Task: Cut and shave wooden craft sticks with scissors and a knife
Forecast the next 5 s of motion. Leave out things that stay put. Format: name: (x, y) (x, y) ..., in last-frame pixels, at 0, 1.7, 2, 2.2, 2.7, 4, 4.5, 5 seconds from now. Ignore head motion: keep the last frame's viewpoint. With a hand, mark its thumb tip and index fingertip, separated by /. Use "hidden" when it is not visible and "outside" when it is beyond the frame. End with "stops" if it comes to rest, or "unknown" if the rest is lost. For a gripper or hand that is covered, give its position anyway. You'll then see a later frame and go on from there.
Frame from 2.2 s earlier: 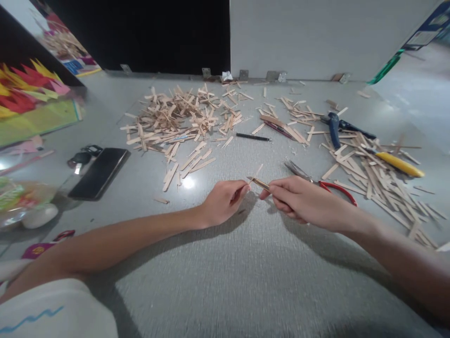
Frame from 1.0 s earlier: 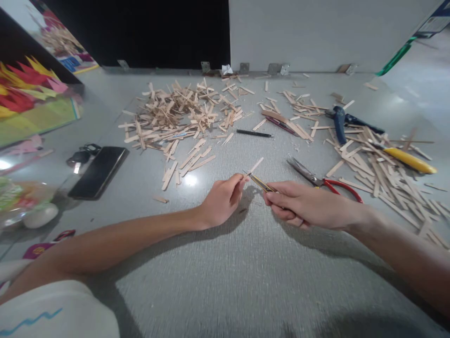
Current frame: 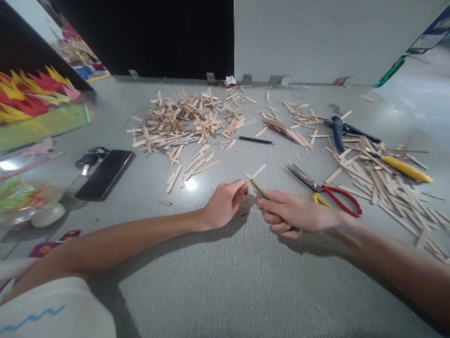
slim yellow and black utility knife: (262, 194) (282, 199) (304, 178) (291, 176) (287, 183) (272, 187) stops
wooden craft stick: (255, 176) (257, 198) (251, 189) (246, 181) (254, 189) stops
left hand: (252, 186)/(242, 199) (267, 205)/(254, 197) (265, 193)/(256, 185) (258, 179)/(250, 177) (258, 182)/(254, 188) (247, 187)/(250, 191) (257, 189)/(247, 198) (256, 189)/(246, 198)
right hand: (245, 204)/(262, 211) (276, 208)/(300, 217) (296, 183)/(322, 199) (287, 179)/(295, 192) (285, 187)/(278, 196) (275, 189)/(277, 195) stops

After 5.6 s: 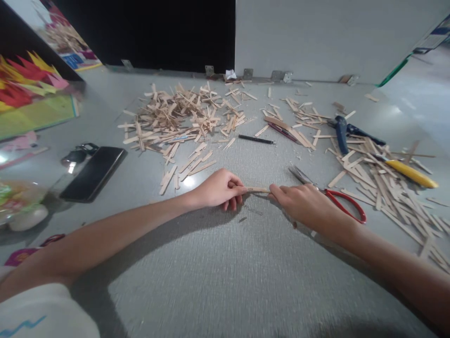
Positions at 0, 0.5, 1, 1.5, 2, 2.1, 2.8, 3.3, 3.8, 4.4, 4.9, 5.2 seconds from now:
slim yellow and black utility knife: (269, 192) (266, 191) (265, 190) (264, 190) (262, 190) (259, 192) (260, 187) (257, 183) (254, 189) (251, 180) (268, 173) (265, 197)
wooden craft stick: (253, 190) (254, 189) (254, 189) (253, 187) (253, 188) (252, 188) (252, 184) (250, 180) (249, 184) (248, 178) (256, 162) (253, 176)
left hand: (249, 190)/(245, 203) (247, 190)/(245, 200) (245, 188)/(242, 200) (245, 187)/(240, 201) (244, 187)/(238, 200) (244, 188)/(238, 200) (247, 186)/(237, 199) (248, 183)/(236, 199) (246, 185)/(236, 199) (248, 182)/(236, 195) (251, 179)/(246, 172) (260, 194)/(252, 163)
right hand: (275, 194)/(277, 198) (284, 193)/(278, 198) (283, 195)/(275, 199) (280, 191)/(274, 197) (274, 190)/(271, 194) (277, 194)/(273, 197) (270, 188)/(268, 188) (271, 184)/(267, 187) (266, 187)/(264, 188) (259, 182)/(258, 182) (263, 178)/(261, 185) (254, 208)/(251, 207)

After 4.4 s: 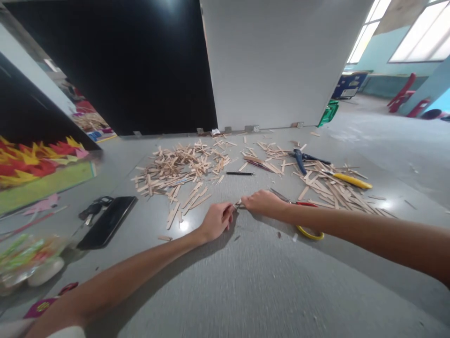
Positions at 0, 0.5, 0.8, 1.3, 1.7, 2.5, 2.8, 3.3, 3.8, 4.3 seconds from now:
slim yellow and black utility knife: (242, 206) (253, 197) (252, 215) (254, 212) (258, 209) (248, 219) (248, 222) (253, 213) (259, 205) hidden
wooden craft stick: (238, 203) (242, 190) (240, 200) (233, 202) (236, 200) (234, 204) (235, 206) (236, 205) (238, 207) (239, 200)
left hand: (238, 206)/(230, 219) (239, 203)/(236, 199) (247, 212)/(239, 191) (240, 212)/(237, 197) (241, 209)/(242, 202) (238, 213)/(237, 202) (237, 215)/(238, 202) (238, 214)/(237, 201) (241, 208)/(242, 203) (240, 210)/(237, 223)
right hand: (249, 206)/(248, 207) (249, 201)/(250, 208) (244, 225)/(243, 226) (258, 216)/(251, 225) (258, 207)/(263, 217) (244, 227)/(258, 236) (241, 228)/(257, 236) unknown

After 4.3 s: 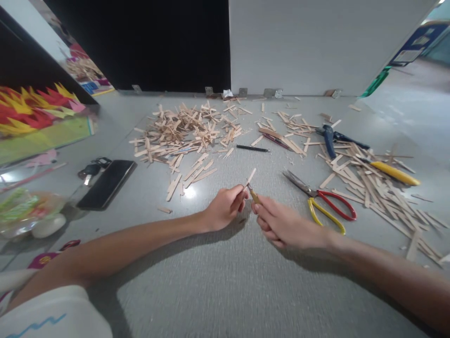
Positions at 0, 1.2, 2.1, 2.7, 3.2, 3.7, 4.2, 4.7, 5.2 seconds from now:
slim yellow and black utility knife: hidden (258, 204) (266, 204) (293, 199) (284, 182) (296, 166) (311, 152) (316, 152) (322, 145)
wooden craft stick: (249, 180) (253, 188) (249, 198) (247, 197) (244, 186) (247, 186) (257, 198) (248, 210) (247, 218)
left hand: (249, 191)/(242, 205) (249, 203)/(241, 210) (264, 206)/(251, 200) (263, 206)/(249, 198) (259, 193)/(255, 185) (259, 195)/(254, 191) (259, 206)/(259, 198) (255, 214)/(259, 215) (251, 208)/(257, 209)

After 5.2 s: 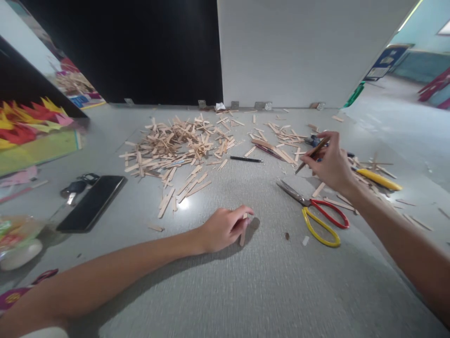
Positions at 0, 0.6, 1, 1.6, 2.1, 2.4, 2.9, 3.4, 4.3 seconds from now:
slim yellow and black utility knife: (311, 155) (312, 154) (312, 154) (281, 175) (282, 211) (281, 211) (284, 210) (284, 213) (282, 217)
wooden craft stick: (243, 232) (243, 231) (243, 230) (244, 226) (249, 223) stops
left hand: (248, 220)/(253, 221) (246, 219)/(253, 219) (246, 218)/(253, 216) (239, 211)/(245, 204) (250, 241)/(253, 213) (255, 238)/(254, 211) (255, 238)/(260, 212) stops
right hand: (298, 157)/(310, 139) (296, 153)/(310, 140) (296, 152)/(311, 143) (266, 181)/(274, 180) (251, 215)/(257, 221) (246, 211)/(258, 219) (248, 208)/(262, 223) (249, 210)/(261, 223) (250, 213)/(262, 225)

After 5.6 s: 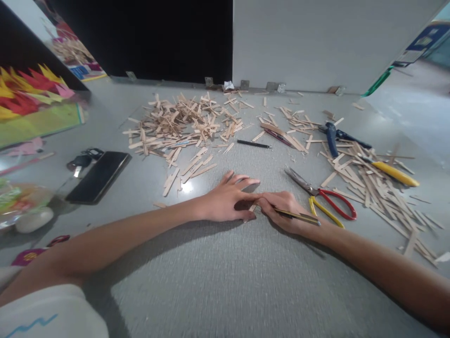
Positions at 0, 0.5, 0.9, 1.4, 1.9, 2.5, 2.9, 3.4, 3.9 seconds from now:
slim yellow and black utility knife: (290, 214) (292, 205) (291, 181) (289, 171) (287, 175) (286, 206) stops
left hand: (255, 219)/(261, 207) (256, 219)/(261, 206) (256, 218)/(264, 198) (256, 215)/(262, 195) (256, 216)/(261, 194) (255, 220)/(264, 195) (254, 223)/(262, 205) (255, 223)/(262, 204) (255, 221)/(258, 208)
right hand: (258, 201)/(263, 214) (257, 194)/(269, 210) (261, 180)/(271, 189) (280, 162)/(272, 179) (272, 169)/(269, 189) (257, 199)/(262, 211) (253, 198)/(264, 213) stops

